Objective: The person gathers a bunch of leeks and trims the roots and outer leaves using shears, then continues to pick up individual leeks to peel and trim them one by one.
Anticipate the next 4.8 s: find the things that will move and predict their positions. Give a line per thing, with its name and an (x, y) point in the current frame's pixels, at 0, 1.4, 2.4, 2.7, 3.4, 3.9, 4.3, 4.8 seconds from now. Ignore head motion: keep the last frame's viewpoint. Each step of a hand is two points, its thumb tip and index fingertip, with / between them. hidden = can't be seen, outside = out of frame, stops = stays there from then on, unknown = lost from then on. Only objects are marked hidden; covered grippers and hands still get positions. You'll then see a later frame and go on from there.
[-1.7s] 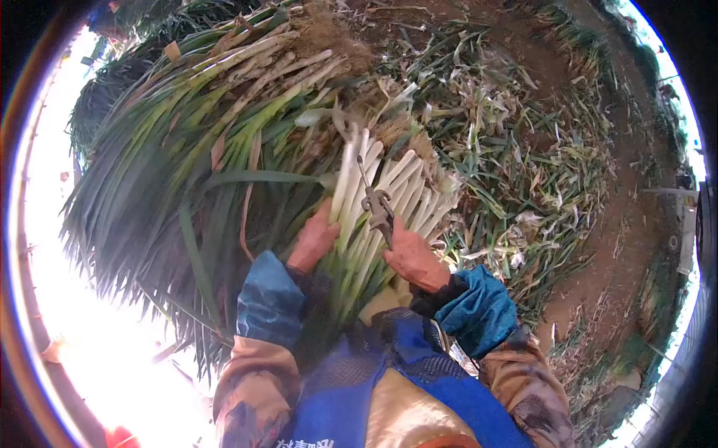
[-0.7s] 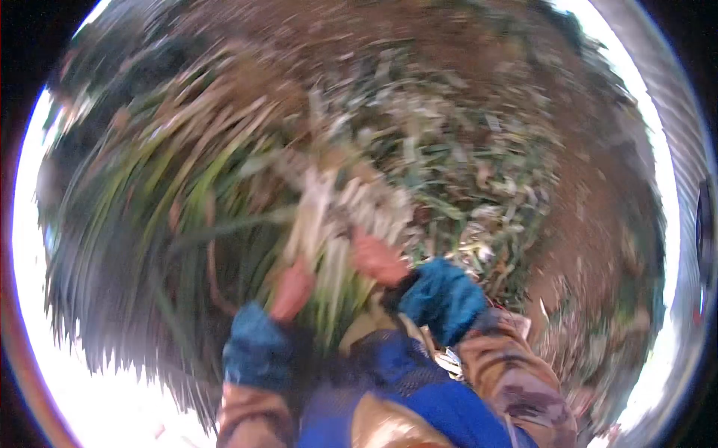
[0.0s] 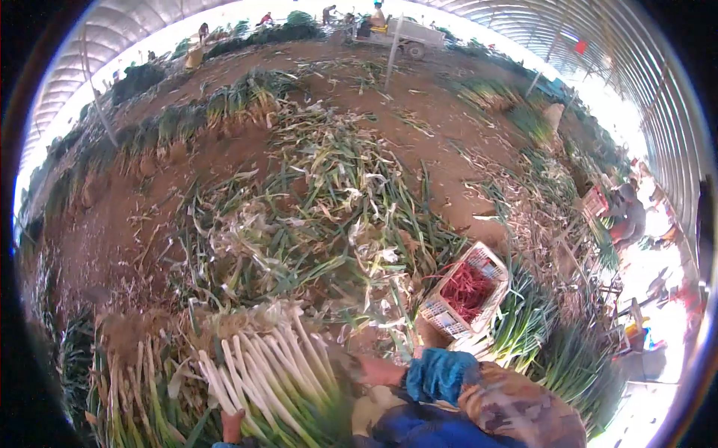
metal shears: (343, 363) (480, 439) hidden hidden hidden hidden hidden hidden
bunch of peeled leeks: (275, 386) (285, 397) (287, 403) (277, 403) (266, 391) (275, 396) stops
left hand: (241, 411)/(237, 403) (261, 402)/(252, 402) (248, 413)/(245, 416) (247, 415)/(240, 413) stops
right hand: (357, 379)/(351, 359) (468, 443)/(471, 447) (410, 376)/(410, 373) (310, 375)/(317, 370) (291, 377)/(294, 378) (319, 362)/(318, 360) (325, 369)/(329, 368) (321, 380)/(315, 381)

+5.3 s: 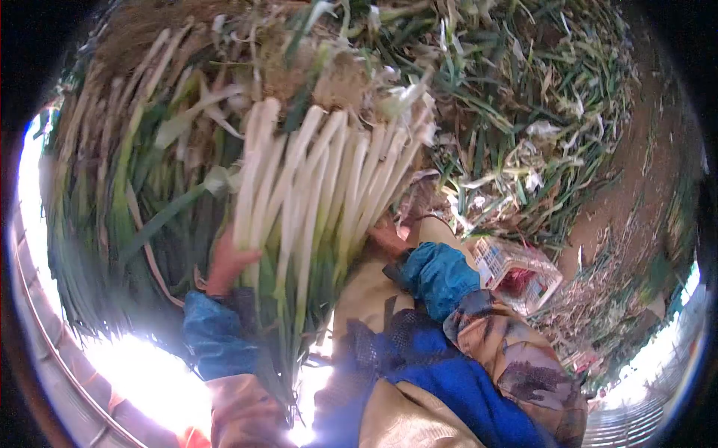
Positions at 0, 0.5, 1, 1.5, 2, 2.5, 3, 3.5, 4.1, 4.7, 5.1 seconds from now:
bunch of peeled leeks: (309, 213) (300, 203) (289, 215) (283, 215) (286, 232) (286, 217) (288, 230) (279, 233) (277, 297) (277, 286) (282, 274)
long dried brown leaf: (144, 241) (144, 241) (144, 241) (144, 241) (144, 241) (144, 241) (144, 241) (144, 241) (174, 291) (177, 285) (69, 153)
left hand: (259, 252)/(249, 226) (287, 263)/(262, 234) (296, 270)/(266, 248) (293, 264)/(266, 242) (300, 267)/(270, 244) (299, 269)/(266, 241) (304, 268)/(274, 243) (288, 262)/(272, 246) (290, 259)/(265, 244) (293, 259)/(267, 243) (296, 262)/(269, 245)
right hand: (365, 231)/(360, 218) (307, 128)/(323, 91) (286, 99)/(282, 91) (243, 64)/(200, 39) (267, 216)/(226, 192) outside (267, 173)/(236, 156) outside (234, 319)/(234, 300) (223, 277)/(216, 267) (98, 105)/(105, 95)

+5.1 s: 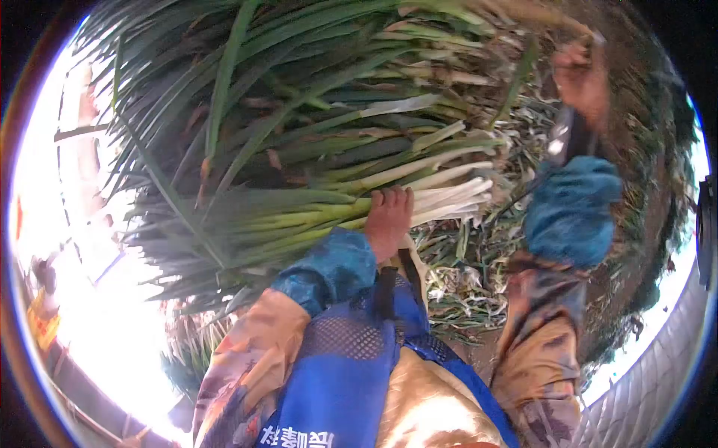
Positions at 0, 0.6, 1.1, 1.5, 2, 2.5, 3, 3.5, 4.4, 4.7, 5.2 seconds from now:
bunch of peeled leeks: (376, 207) (417, 206) (422, 208) (420, 208) (420, 209) (416, 211) (411, 204) (415, 206) (412, 209) stops
long dried brown leaf: (538, 16) (326, 68) stops
left hand: (401, 216)/(406, 189) (403, 232)/(407, 204) (404, 239)/(412, 202) (403, 241)/(409, 204) (399, 230)/(405, 208) (403, 235)/(405, 212) (389, 188)/(385, 170) (389, 204)/(386, 189) (389, 196)/(376, 180) (387, 203)/(378, 190) (383, 207)/(376, 195)
right hand: (552, 56)/(550, 54) (443, 156)/(455, 134) (597, 159)/(600, 159) (438, 196)/(437, 188) (501, 161)/(504, 154) (678, 190)/(684, 188) (463, 153)/(466, 143) (453, 151)/(451, 146) (500, 176)/(501, 174) (535, 167)/(547, 150) (466, 152)/(468, 149)

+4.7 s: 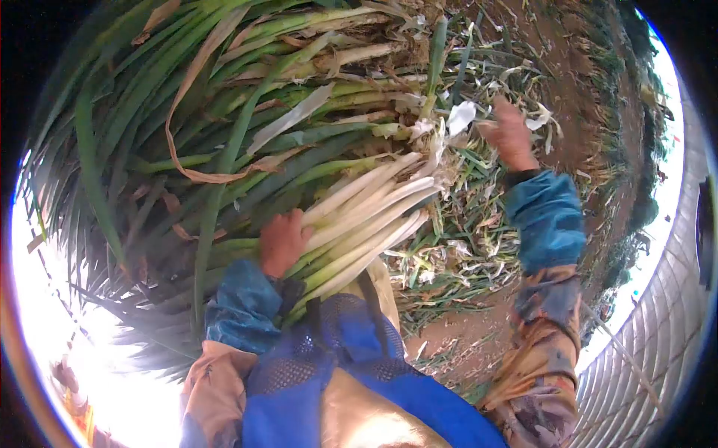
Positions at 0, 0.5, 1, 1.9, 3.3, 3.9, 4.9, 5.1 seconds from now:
bunch of peeled leeks: (342, 230) (340, 234) (332, 237) (327, 241) (331, 242) (338, 237) (340, 249) (346, 240)
left hand: (309, 231)/(296, 220) (307, 236)/(296, 226) (302, 238)/(294, 227) (298, 244)/(299, 231) (299, 245)/(299, 234) (301, 250)/(303, 238) (321, 224)/(311, 220) (327, 237)/(315, 231)
right hand: (479, 130)/(489, 104) (388, 139)/(389, 134) (547, 93)/(550, 90) (520, 123)/(521, 98) (510, 126)/(520, 106) (448, 158)/(450, 156) (405, 201)/(408, 195) (474, 168)/(473, 165)

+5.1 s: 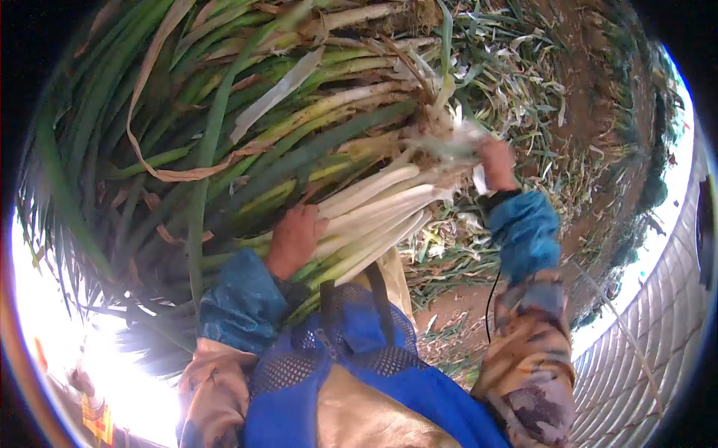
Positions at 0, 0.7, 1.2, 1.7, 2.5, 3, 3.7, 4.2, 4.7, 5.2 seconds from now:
bunch of peeled leeks: (348, 227) (349, 229) (347, 231) (360, 234) (362, 231) (357, 254) (362, 255) (362, 252) (361, 257) (362, 258)
left hand: (326, 225)/(312, 218) (339, 241)/(320, 230) (338, 240)/(323, 225) (343, 233)/(351, 220) (344, 231)/(337, 221) (347, 259)/(341, 242) (350, 260)/(346, 245) (349, 254)/(349, 237) stops
right hand: (489, 143)/(488, 140) (452, 157)/(454, 157) (370, 192)/(377, 180) (391, 204)/(400, 173) (464, 98)/(470, 96) (437, 100)/(439, 63) (416, 181)/(419, 180) (442, 180)/(444, 178) (391, 194)/(367, 170) (343, 207)/(339, 197)

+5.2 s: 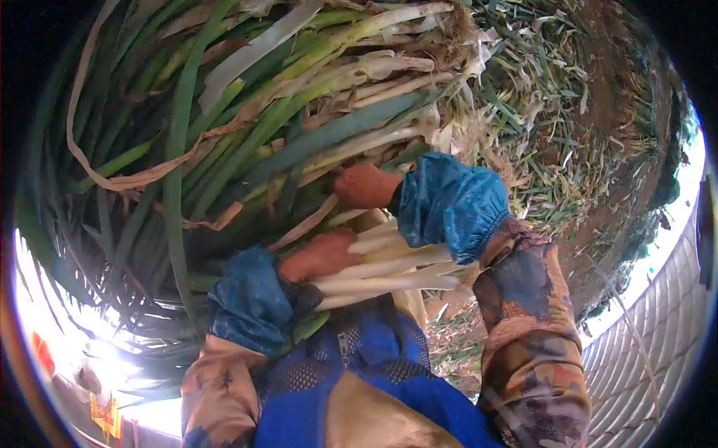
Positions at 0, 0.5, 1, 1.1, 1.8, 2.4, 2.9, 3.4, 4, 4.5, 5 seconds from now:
bunch of peeled leeks: (370, 263) (376, 253) (378, 253) (375, 253) (373, 257) (374, 256) (383, 246) (386, 254) (388, 248) stops
left hand: (360, 260)/(354, 240) (361, 256)/(356, 237) (359, 255)/(354, 236) (357, 254)/(353, 235) (361, 257)/(355, 243) (363, 259)/(356, 243) (359, 236)/(357, 218) (376, 219)/(363, 221) (376, 218)/(362, 224) stops
right hand: (348, 202)/(344, 190) (571, 120)/(569, 110) (418, 160)/(431, 131) (397, 155)/(408, 138) (384, 194)/(381, 165) (371, 189)/(376, 173) (384, 216)/(402, 200) (448, 194)/(462, 176) (567, 155)/(577, 156) (477, 161)/(482, 162) (537, 150)/(550, 149)

